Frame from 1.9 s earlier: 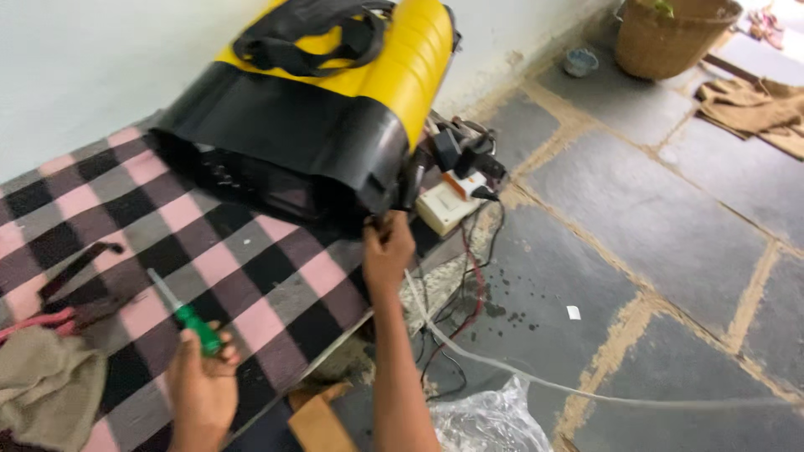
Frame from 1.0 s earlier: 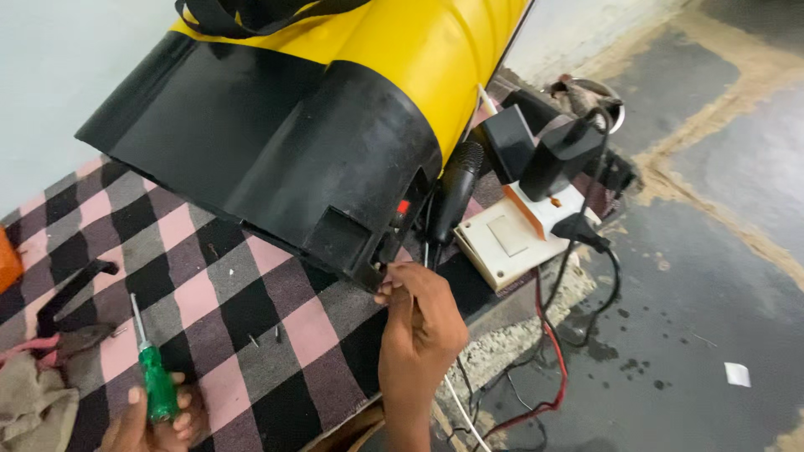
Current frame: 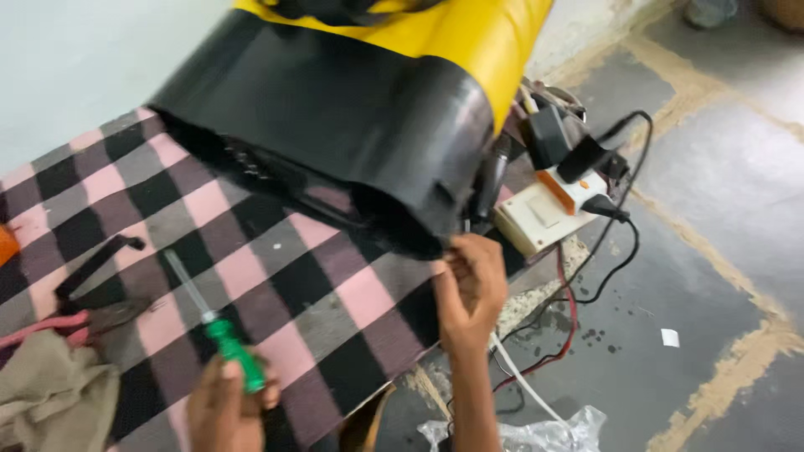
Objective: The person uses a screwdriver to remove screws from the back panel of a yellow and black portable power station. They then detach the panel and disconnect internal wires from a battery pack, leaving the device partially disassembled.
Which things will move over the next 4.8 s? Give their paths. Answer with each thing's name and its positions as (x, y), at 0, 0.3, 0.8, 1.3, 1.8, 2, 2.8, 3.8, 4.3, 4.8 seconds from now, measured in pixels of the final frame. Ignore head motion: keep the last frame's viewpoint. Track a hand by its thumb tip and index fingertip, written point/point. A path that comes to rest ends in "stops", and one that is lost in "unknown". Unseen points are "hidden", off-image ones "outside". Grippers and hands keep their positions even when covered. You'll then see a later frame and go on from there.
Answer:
green-handled screwdriver: (219, 329) (220, 328) (194, 329) (243, 344) stops
left hand: (228, 365)/(250, 358) (224, 356)/(252, 348) (186, 353)/(230, 348) (240, 378)/(281, 371) (244, 378)/(283, 369) (245, 376)/(282, 368) (246, 375)/(282, 369) (237, 372)/(274, 363) (242, 369)/(278, 364) (242, 368)/(279, 361)
right hand: (440, 262)/(450, 245) (417, 241)/(425, 234) (396, 227)/(408, 224) (394, 215)/(418, 218) (402, 216)/(422, 229) (404, 219)/(423, 231) (402, 218)/(424, 232) (400, 226)/(418, 233) (406, 227)/(428, 236) (410, 228)/(436, 241)

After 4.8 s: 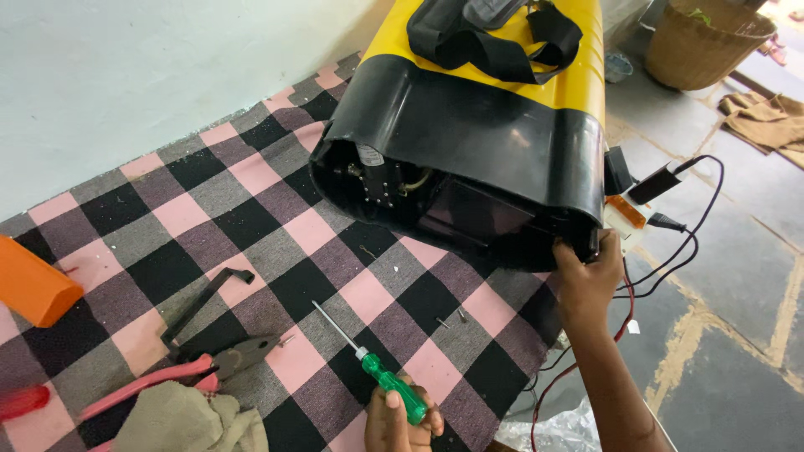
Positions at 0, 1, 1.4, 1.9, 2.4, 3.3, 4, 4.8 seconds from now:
green-handled screwdriver: (371, 363) (368, 358) (366, 358) (365, 354) (355, 365) (380, 316) (356, 335) (357, 298)
left hand: (391, 388)/(404, 379) (388, 381)/(405, 373) (385, 382)/(400, 374) (383, 379)/(396, 373) (376, 385)/(388, 379) (386, 324)/(398, 332) (360, 382)/(341, 358) (350, 342)/(334, 322)
right hand: (562, 244)/(583, 252) (562, 238)/(585, 247) (562, 238)/(587, 252) (563, 240)/(589, 246) (567, 248)/(591, 265) (378, 298)/(368, 316) (358, 310)/(351, 312) (362, 285)/(360, 277)

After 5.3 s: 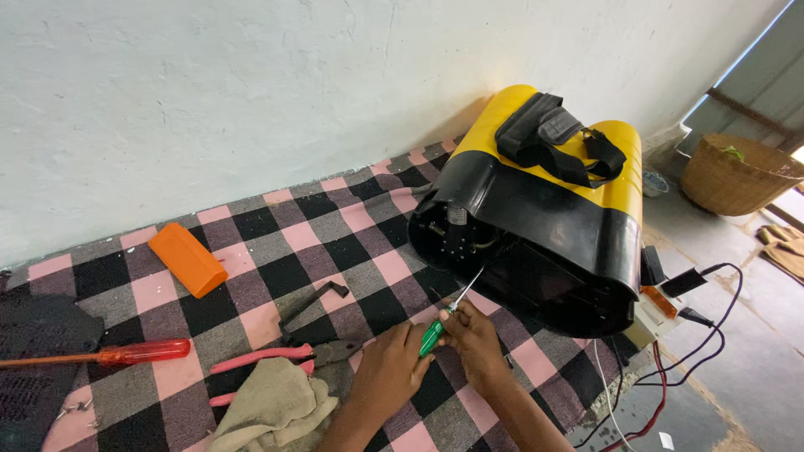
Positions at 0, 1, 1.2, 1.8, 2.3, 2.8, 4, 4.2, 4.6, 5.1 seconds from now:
green-handled screwdriver: (443, 318) (462, 313) stops
left hand: (432, 361)/(422, 337) (462, 344)/(450, 357) (463, 341)/(455, 360) (462, 335)/(448, 361) (457, 345)/(447, 352) (432, 326)/(447, 354) (453, 337)/(439, 350) (452, 348)/(431, 346) (443, 330)/(463, 354) (459, 341)/(440, 349)
right hand: (443, 310)/(438, 304) (461, 316)/(453, 300) (456, 317)/(450, 302) (448, 309)/(458, 305) (457, 319)/(453, 304) (454, 304)/(451, 300) (455, 311)/(452, 305) (448, 311)/(452, 313) (465, 309)/(453, 297) (459, 307)/(464, 312)

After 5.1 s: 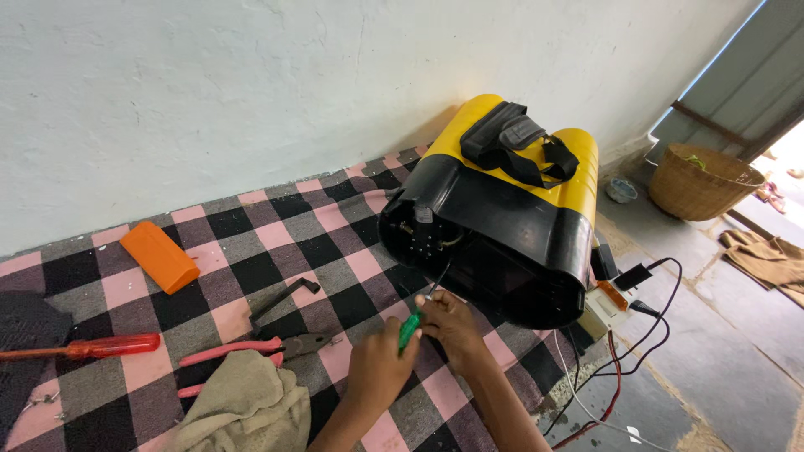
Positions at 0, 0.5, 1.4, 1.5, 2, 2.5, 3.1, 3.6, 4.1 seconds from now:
left hand: (420, 333)/(402, 341) (424, 337)/(404, 333) (426, 325)/(433, 338) (436, 336)/(422, 329) (399, 320)/(411, 333) (417, 322)/(404, 326) (417, 325)/(404, 314) (420, 313)/(410, 324) (412, 323)/(419, 328)
right hand: (421, 301)/(427, 306) (462, 269)/(460, 275) (461, 269)/(458, 276) (461, 270)/(458, 276) (459, 270)/(455, 280) (459, 270)/(455, 276) (458, 269)/(455, 278) (458, 268)/(455, 276) (463, 264)/(458, 277)

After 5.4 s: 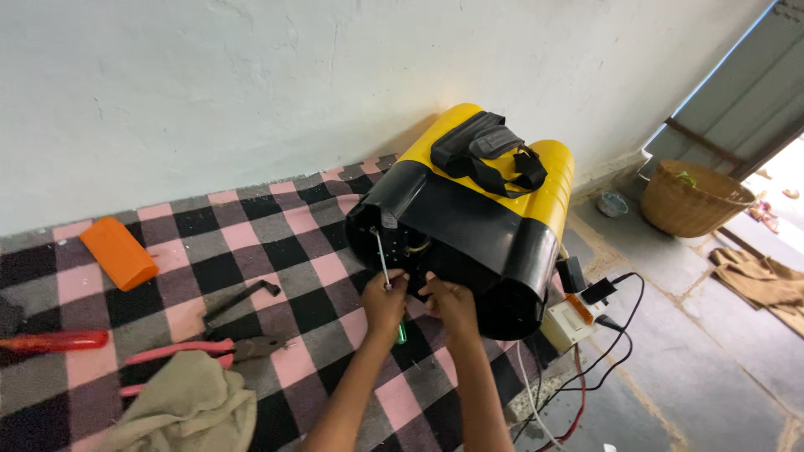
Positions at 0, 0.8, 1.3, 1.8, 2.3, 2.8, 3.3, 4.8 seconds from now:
green-handled screwdriver: (389, 290) (367, 292) (368, 301) stops
left hand: (407, 279)/(404, 274) (369, 307)/(369, 284) (376, 304)/(379, 288) (373, 308)/(373, 290) (372, 314)/(373, 302) stops

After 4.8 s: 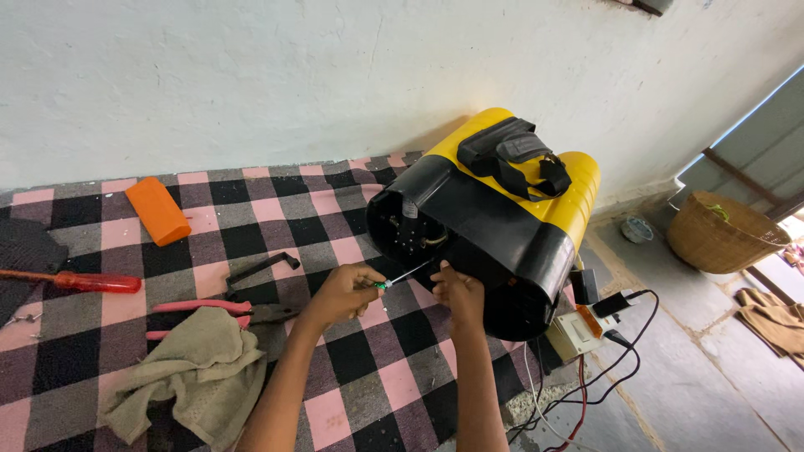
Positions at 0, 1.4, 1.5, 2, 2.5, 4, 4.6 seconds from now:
left hand: (383, 292)/(384, 282) (390, 296)/(378, 288) (392, 292)/(378, 289) (389, 294)/(379, 282) (386, 295)/(382, 292) (402, 299)/(393, 286) (392, 293)/(389, 293)

